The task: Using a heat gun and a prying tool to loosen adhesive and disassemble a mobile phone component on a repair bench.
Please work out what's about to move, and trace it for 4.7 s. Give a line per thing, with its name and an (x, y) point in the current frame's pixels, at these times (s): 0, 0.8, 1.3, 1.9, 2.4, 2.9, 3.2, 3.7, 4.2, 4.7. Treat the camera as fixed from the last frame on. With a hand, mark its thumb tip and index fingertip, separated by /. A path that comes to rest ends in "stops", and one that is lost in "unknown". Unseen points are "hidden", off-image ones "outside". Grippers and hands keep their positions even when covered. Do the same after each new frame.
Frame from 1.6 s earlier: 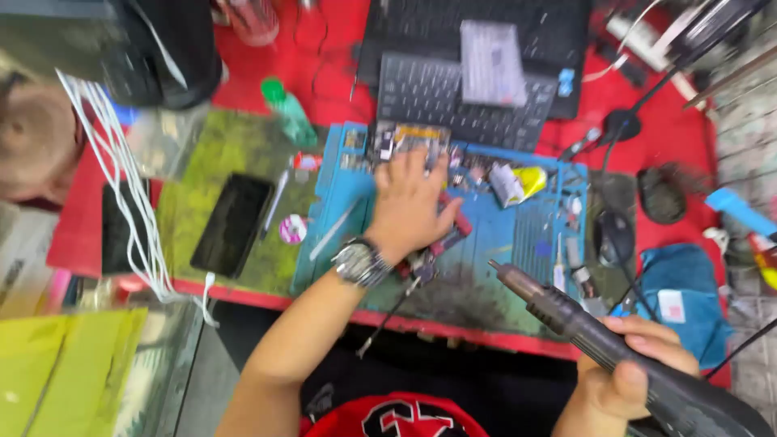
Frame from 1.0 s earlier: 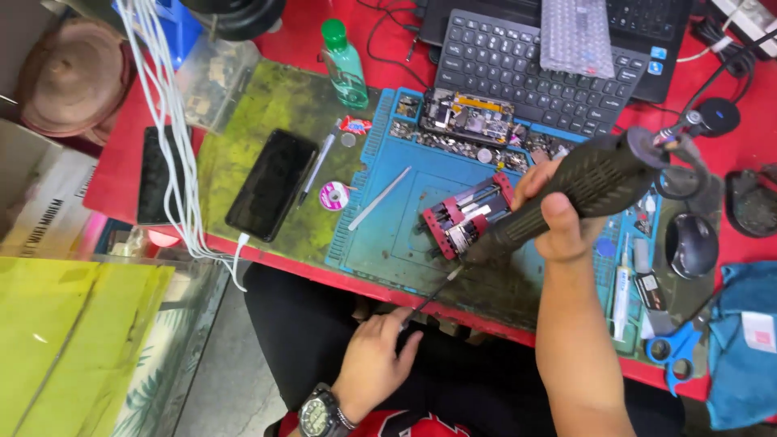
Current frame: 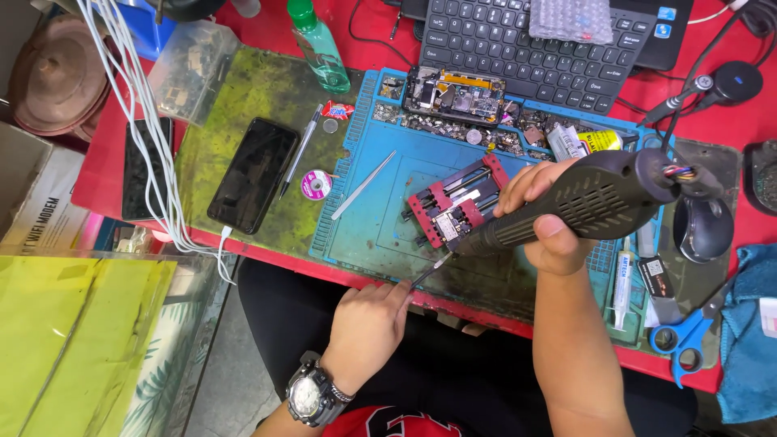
black hot air gun: (577, 206) (563, 205) (558, 205) (561, 206) (561, 205) (565, 206) (559, 202) (562, 214) (498, 242) (433, 227)
left hand: (406, 299)/(408, 283) (415, 288)/(411, 289) (415, 288)/(409, 289) (415, 287)/(408, 287) (415, 287)/(408, 287) (416, 289)/(411, 285) (417, 293)/(410, 283) (415, 301)/(408, 283) (464, 293)/(459, 238) (458, 284)/(448, 260)
right hand: (539, 218)/(532, 196) (528, 217)/(525, 197) (528, 217)/(524, 197) (531, 217)/(527, 197) (526, 219)/(523, 197) (532, 217)/(526, 195) (529, 210)/(523, 193) (525, 215)/(528, 200) (444, 250)/(466, 235) (595, 297)/(634, 270)

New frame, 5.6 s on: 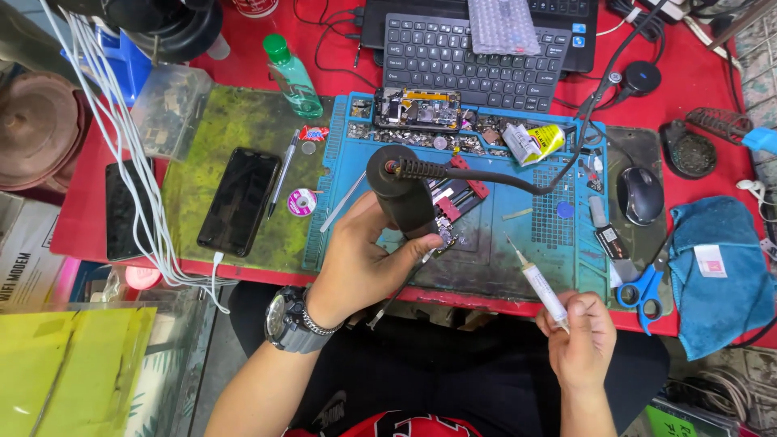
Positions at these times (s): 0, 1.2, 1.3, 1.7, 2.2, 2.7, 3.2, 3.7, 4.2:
black hot air gun: (403, 192) (411, 194) (411, 194) (416, 196) (418, 199) (420, 200) (428, 252) (440, 260) (438, 253)
white flux syringe: (543, 289) (470, 284) (471, 285) (471, 285) (470, 286) (472, 286) (497, 319) (497, 323) (493, 316)
left hand: (436, 240)/(419, 232) (440, 236)/(426, 222) (439, 236)/(424, 225) (445, 236)/(434, 222) (447, 238)/(437, 217) (447, 236)/(433, 222) (438, 237)/(427, 194) (436, 235)/(433, 197) (440, 239)/(435, 198)
right hand: (577, 304)/(568, 316) (475, 294)/(501, 316) (476, 296)/(503, 319) (476, 296)/(502, 319) (472, 296)/(498, 318) (475, 296)/(500, 317) (480, 302)/(498, 322) (480, 304)/(498, 318) (475, 299)/(491, 317)

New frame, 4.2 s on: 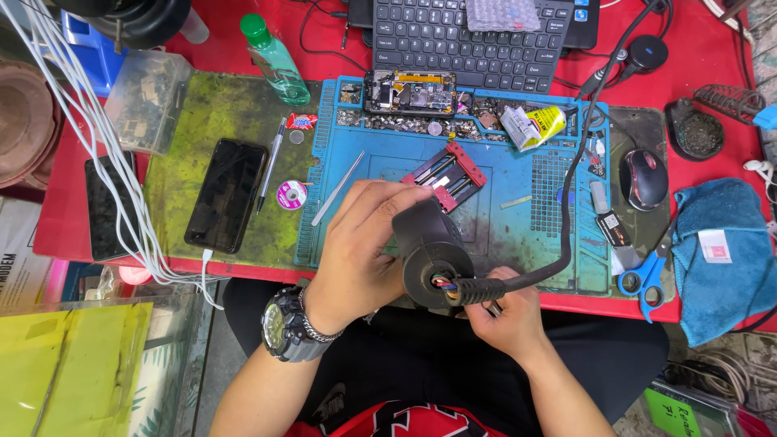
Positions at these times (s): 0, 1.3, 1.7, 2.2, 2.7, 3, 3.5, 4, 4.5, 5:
black hot air gun: (432, 252) (473, 242) (526, 206) (598, 225) (585, 244) (558, 242) (556, 245) (543, 249) (537, 247) (538, 243)
thin black metal-tipped tool: (371, 312) (371, 312) (371, 312) (371, 312) (392, 289) (394, 282) (394, 269) (389, 271) (390, 271) (396, 269)
white flux syringe: (492, 308) (578, 223) hidden hidden hidden hidden hidden hidden hidden hidden
left hand: (434, 236)/(429, 194) (451, 253)/(463, 225) (524, 261)/(517, 211) (387, 317)/(363, 299) (390, 309)/(386, 292) (397, 295)/(394, 282) (402, 275)/(394, 277) (399, 274)/(393, 278) stops
right hand: (474, 292)/(490, 310) (575, 252)/(590, 247) (485, 242)/(497, 234) (518, 239)/(538, 213) (501, 247)/(520, 228) (482, 246)/(499, 229) (474, 243)/(500, 221) (458, 248)/(485, 224) (457, 248)/(485, 224) (466, 251)/(481, 235)

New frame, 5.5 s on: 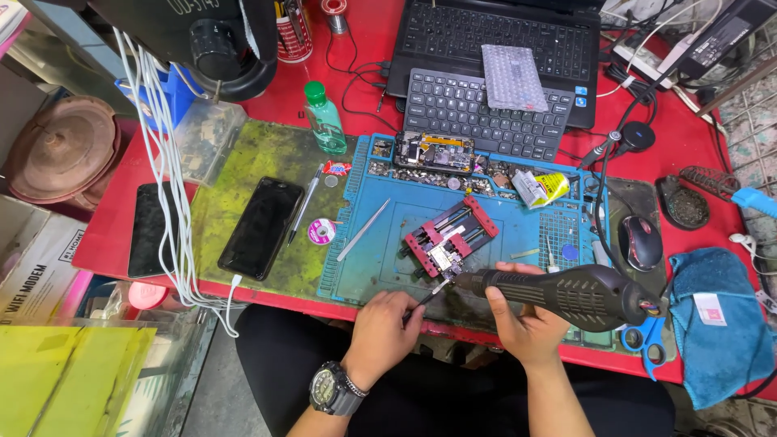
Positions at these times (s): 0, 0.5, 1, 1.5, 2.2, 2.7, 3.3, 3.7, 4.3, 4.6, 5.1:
black hot air gun: (561, 293) (572, 297) (564, 286) (575, 280) (568, 294) (569, 265) (502, 202) (516, 214) (515, 211) (494, 213) (514, 226)
left hand: (420, 310)/(411, 317) (411, 325)/(407, 318) (408, 329)/(407, 330) (409, 327)/(407, 338) (409, 326)/(403, 343) stops
right hand: (492, 293)/(508, 275) (501, 293)/(518, 278) (498, 289)/(513, 271) (505, 284)/(516, 275) (501, 288)/(522, 275) (504, 267)/(519, 255) (463, 237)/(473, 224) (474, 246)/(484, 236) (473, 236)/(481, 232) (457, 243)/(467, 231) (472, 251)/(484, 242)

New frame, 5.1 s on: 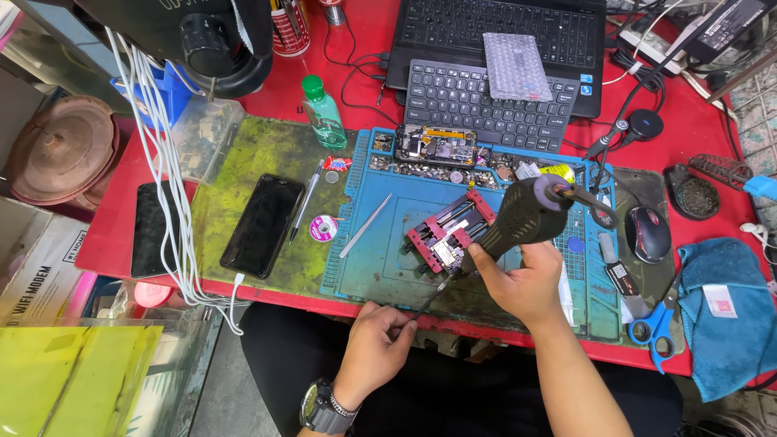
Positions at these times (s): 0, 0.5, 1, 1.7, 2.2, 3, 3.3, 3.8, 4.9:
black hot air gun: (516, 221) (525, 213) (509, 218) (541, 216) (533, 218) (541, 233) (541, 233) (535, 231) (549, 233)
right hand: (474, 247)/(486, 237) (477, 241)/(485, 230) (468, 248)/(478, 236) (490, 238)/(503, 223) (482, 246)/(491, 232) (492, 251)/(503, 239) (490, 250)/(499, 240) (483, 257)/(495, 237) (492, 251)/(504, 237)

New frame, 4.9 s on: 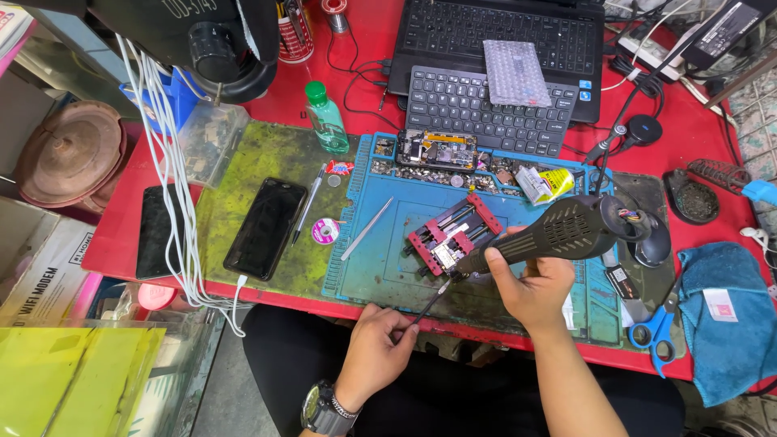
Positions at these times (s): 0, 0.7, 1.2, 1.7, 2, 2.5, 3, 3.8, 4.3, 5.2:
black hot air gun: (549, 235) (547, 234) (550, 234) (542, 242) (537, 243) (527, 253) (541, 243) (540, 239) (538, 247) (542, 248)
right hand: (493, 253)/(504, 239) (493, 259)/(502, 246) (497, 249)/(507, 237) (491, 258)/(499, 251) (486, 264)/(493, 259) (474, 266)/(483, 256) (490, 259)/(500, 254) (490, 261)/(498, 256) (484, 261)/(493, 253) (492, 262)/(502, 254)

